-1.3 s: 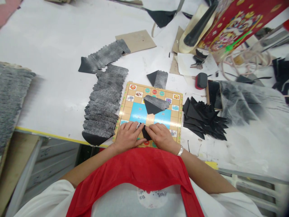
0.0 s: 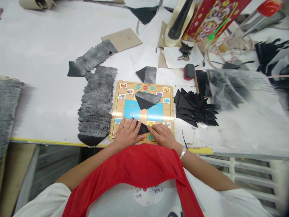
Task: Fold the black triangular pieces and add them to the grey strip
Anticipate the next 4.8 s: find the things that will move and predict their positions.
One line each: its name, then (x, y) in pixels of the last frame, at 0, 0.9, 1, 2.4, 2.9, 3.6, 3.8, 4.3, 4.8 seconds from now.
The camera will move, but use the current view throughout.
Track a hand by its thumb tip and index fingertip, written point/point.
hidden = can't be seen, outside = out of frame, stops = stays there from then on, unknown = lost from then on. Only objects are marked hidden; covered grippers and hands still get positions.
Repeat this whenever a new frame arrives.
black triangular piece with grey edge: (146, 100) (146, 100) (146, 100) (146, 100) (146, 100) (169, 93) (161, 106) (141, 129) (141, 128)
left hand: (144, 136)/(142, 122) (148, 143)/(148, 126) (148, 144)/(148, 126) (140, 134)/(133, 120) (142, 110)/(142, 110) (148, 111)/(147, 105) (144, 106)/(144, 100) (134, 134)/(138, 129) (135, 135)/(136, 127)
right hand: (151, 132)/(147, 128) (156, 135)/(151, 129) (159, 134)/(153, 128) (148, 127)/(149, 126) (168, 108)/(167, 102) (178, 86)/(175, 98) (166, 110)/(164, 109) (142, 126)/(142, 122) (140, 124)/(141, 124)

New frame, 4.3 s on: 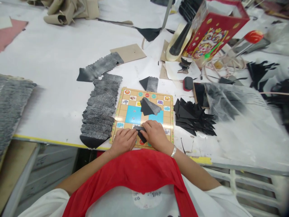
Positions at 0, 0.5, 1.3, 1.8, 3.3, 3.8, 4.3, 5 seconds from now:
left hand: (135, 139)/(139, 133) (135, 139)/(137, 132) (134, 137)/(135, 127) (136, 138)/(134, 127) (139, 142)/(138, 129) (143, 141)/(142, 128) (144, 141)/(143, 129) (145, 145)/(146, 132)
right hand: (143, 130)/(143, 127) (141, 129)/(142, 129) (140, 133)/(137, 129) (140, 134)/(137, 128) (146, 141)/(144, 136) (150, 135)/(148, 132) (150, 138)/(147, 134) (150, 141)/(147, 135)

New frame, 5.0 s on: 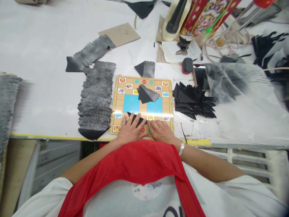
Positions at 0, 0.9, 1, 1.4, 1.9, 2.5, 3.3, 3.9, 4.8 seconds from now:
black triangular piece with grey edge: (137, 119) (137, 120) (137, 120) (136, 120) (135, 121) (143, 119) (143, 122) (146, 122) hidden
left hand: (145, 133)/(145, 120) (146, 134)/(146, 120) (146, 135)/(146, 120) (147, 136)/(145, 119) (134, 126)/(127, 109) (144, 131)/(141, 118) (143, 132)/(141, 119) (143, 133)/(144, 121) (147, 115)/(145, 107)
right hand: (150, 128)/(147, 123) (152, 130)/(147, 123) (152, 131)/(147, 124) (147, 130)/(145, 121) (149, 128)/(145, 123) (150, 118)/(150, 118) (144, 118)/(150, 122) (155, 118)/(155, 115) (147, 102)/(148, 103)

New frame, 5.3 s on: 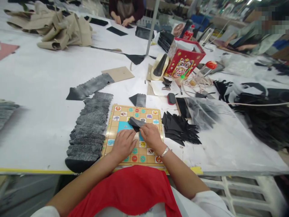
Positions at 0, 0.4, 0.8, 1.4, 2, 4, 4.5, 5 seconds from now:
black triangular piece with grey edge: (136, 124) (148, 115) (149, 123) (140, 131) (131, 140) (134, 149) (132, 150) (131, 148)
left hand: (136, 140)/(136, 133) (140, 136)/(139, 130) (136, 133)/(135, 127) (143, 138)/(142, 135) (136, 149)/(136, 142) unknown
right hand: (141, 129)/(141, 130) (155, 117)/(156, 124) (155, 128)/(158, 135) (143, 141)/(141, 143) (137, 148)/(137, 143) (141, 156)/(139, 154) (139, 156)/(137, 155) (137, 152)/(135, 150)

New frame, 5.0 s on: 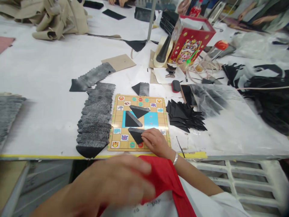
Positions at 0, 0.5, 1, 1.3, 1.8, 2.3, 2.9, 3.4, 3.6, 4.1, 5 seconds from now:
black triangular piece with grey edge: (136, 135) (138, 144) (137, 141) (137, 142) (138, 142) (136, 142) (136, 144) (135, 142) (132, 142) (134, 141) (137, 141)
right hand: (143, 138)/(141, 136) (138, 137)/(138, 136) (138, 138)/(139, 136) (138, 138)/(140, 137) (139, 137)/(140, 138) (137, 139)/(135, 136) (136, 142)/(133, 137) (135, 141)/(132, 136) (132, 139)/(129, 136) (140, 143)/(136, 138) (146, 146)/(142, 142)

